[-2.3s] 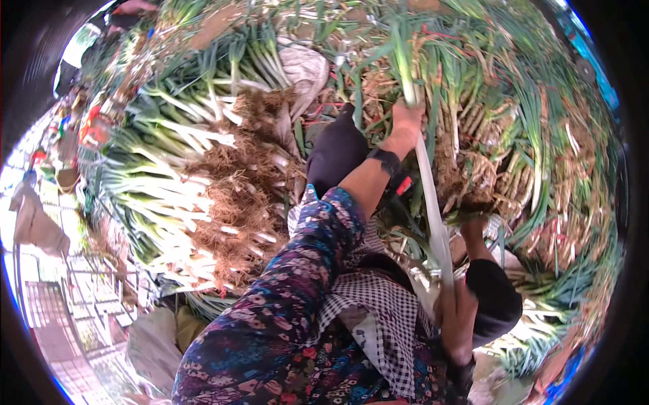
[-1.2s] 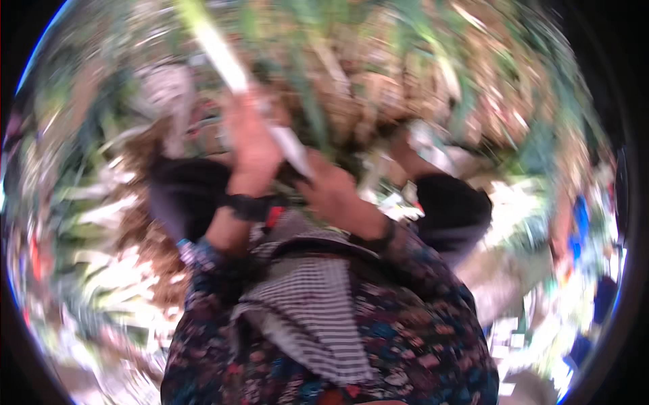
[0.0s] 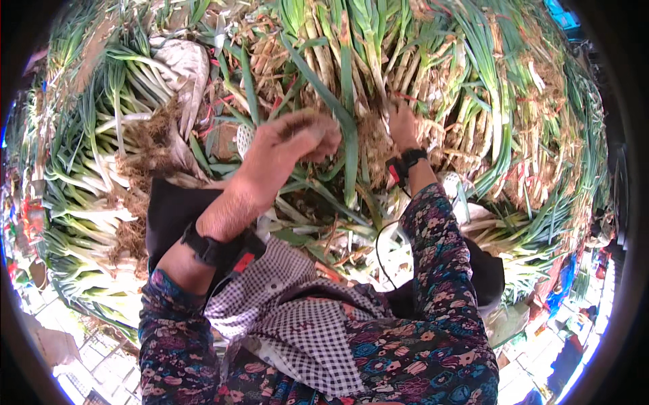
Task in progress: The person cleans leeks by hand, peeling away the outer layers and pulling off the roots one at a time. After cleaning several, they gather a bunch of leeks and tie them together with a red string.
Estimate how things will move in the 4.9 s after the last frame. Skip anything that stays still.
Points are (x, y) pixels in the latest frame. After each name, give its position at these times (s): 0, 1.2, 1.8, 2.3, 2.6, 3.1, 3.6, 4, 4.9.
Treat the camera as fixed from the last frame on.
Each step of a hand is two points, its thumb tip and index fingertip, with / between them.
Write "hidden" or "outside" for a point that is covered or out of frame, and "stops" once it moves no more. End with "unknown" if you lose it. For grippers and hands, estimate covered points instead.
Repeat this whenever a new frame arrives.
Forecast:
thick leek with broad green leaves: (379, 76) (380, 192) (361, 145) (334, 137) (410, 200) (421, 199) (447, 154) (421, 180) (410, 180)
left hand: (314, 125)/(327, 120) (373, 121)/(374, 115) (345, 94)/(351, 74) (294, 80)/(318, 65) (410, 222)/(406, 175) (421, 231)/(420, 197) (385, 312)/(389, 296) (436, 200)/(449, 163) (456, 215)/(444, 189)
right hand: (387, 104)/(392, 100) (389, 299)/(397, 287) (432, 191)/(425, 192) (365, 242)/(366, 217) (362, 272)/(361, 261) (374, 256)/(381, 249) (403, 224)/(408, 210) (376, 234)/(382, 226) (369, 245)/(375, 238)

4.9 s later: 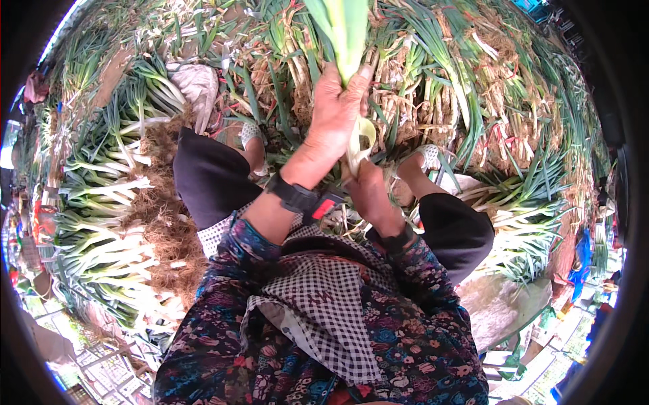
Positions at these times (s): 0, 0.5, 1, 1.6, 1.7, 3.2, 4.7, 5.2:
thick leek with broad green leaves: (351, 86) (366, 95) (351, 85) (291, 85) (289, 90) (286, 88) (291, 83) (264, 83)
left hand: (369, 74)/(362, 71) (342, 81)/(389, 102) (322, 112)/(319, 100) (272, 30)/(303, 43) (269, 33)/(300, 45) (258, 51)/(273, 55) (245, 43)/(269, 44) (216, 43)/(251, 37)
right hand: (348, 170)/(351, 163) (370, 230)/(363, 228) (348, 184)/(343, 181) (308, 142)/(307, 141) (308, 133)/(304, 136) (318, 99)/(317, 105) (375, 114)/(364, 120) (361, 161)/(364, 145)

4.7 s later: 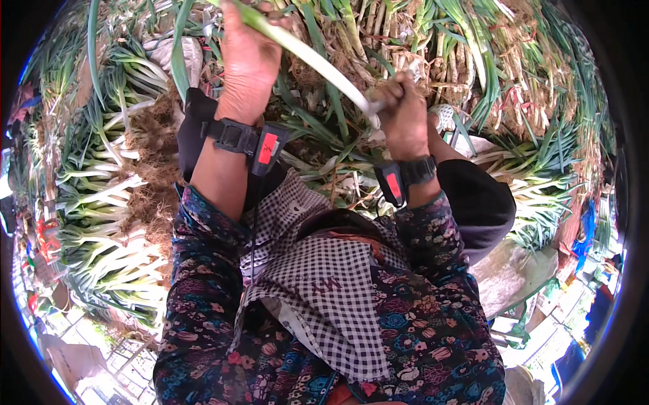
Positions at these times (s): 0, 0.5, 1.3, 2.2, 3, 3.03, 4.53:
thick leek with broad green leaves: (289, 43) (250, 46) (217, 28) (98, 134) (120, 111) (116, 116) (123, 63)
left hand: (223, 2)/outside (186, 9)/outside (200, 5)/(208, 3) (119, 124)/(118, 124) (157, 100)/(157, 94) (153, 98)/(153, 91) (363, 34)/(367, 35)
right hand: (394, 75)/(380, 82) (378, 129)/(380, 109) (376, 169)/(378, 164) (367, 187)/(372, 186) (381, 164)/(381, 159) (369, 170)/(370, 165) (383, 132)/(380, 136)

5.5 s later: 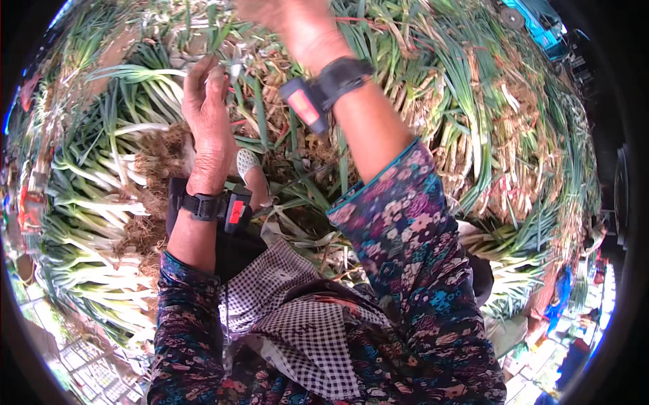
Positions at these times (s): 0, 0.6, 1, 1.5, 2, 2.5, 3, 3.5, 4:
large leafy leek: hidden (383, 122) (376, 114) (395, 165) (368, 165) (325, 136) (342, 153) (343, 148) (313, 142)
left hand: (218, 72)/(211, 61) (284, 120)/(298, 118) (311, 128)/(323, 130) (365, 137)/(365, 137) (354, 90)/(365, 86) (263, 54)/(296, 45) (311, 76)/(324, 63) (336, 84)/(317, 65) (227, 53)/(296, 33)
right hand: outside (389, 141)/(396, 140) (385, 151)/(377, 148) (406, 218)/(397, 221) (365, 229)/(374, 203) (388, 182)/(381, 182) (347, 161)/(363, 140) (344, 141)/(348, 129) (375, 218)/(378, 212)

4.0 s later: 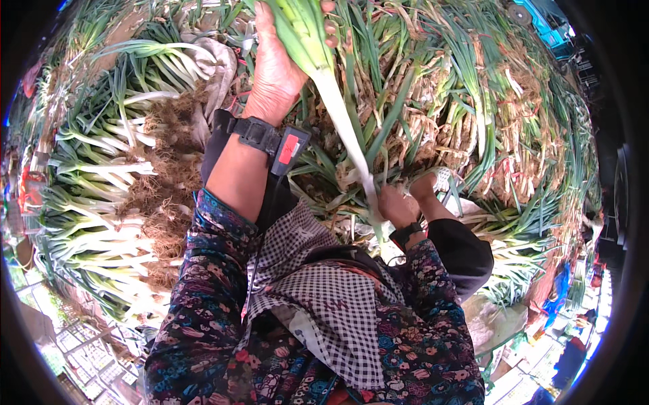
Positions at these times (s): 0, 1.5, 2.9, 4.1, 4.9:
large leafy leek: (327, 86) (330, 42) (284, 46) (305, 53) (173, 47)
left hand: (253, 2)/outside (342, 21)/(339, 22) (249, 13)/(263, 18) (252, 16)/(314, 20) (193, 31)/(201, 44)
right hand: (380, 182)/(383, 177) (347, 126)/(358, 120) (328, 76)/(335, 80) (389, 201)/(382, 184) (310, 127)/(302, 114)

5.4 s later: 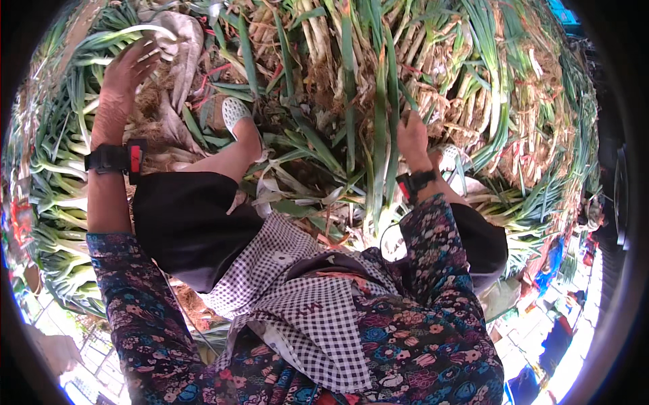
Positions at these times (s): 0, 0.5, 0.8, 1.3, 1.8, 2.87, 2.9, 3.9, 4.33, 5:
thin curved leek: hidden (359, 125) (320, 186) (346, 186) (316, 98) (435, 80) (436, 82) (329, 78) (334, 82) (343, 100)
left hand: (137, 47)/(147, 39) (244, 41)/(253, 28) (354, 96)/(360, 89) (367, 144)/(349, 142) (324, 37)/(339, 26) (283, 61)/(275, 50) (291, 59)/(283, 45) (328, 38)/(328, 49) (331, 45)/(331, 49) (346, 62)/(346, 58)
right hand: (395, 124)/(403, 117) (348, 171)/(348, 166) (308, 242)/(311, 236) (325, 245)/(328, 226) (334, 230)/(337, 220) (495, 74)/(476, 59) (494, 76)/(473, 61) (339, 119)/(347, 111) (350, 112)/(360, 108) (359, 112)/(351, 107)

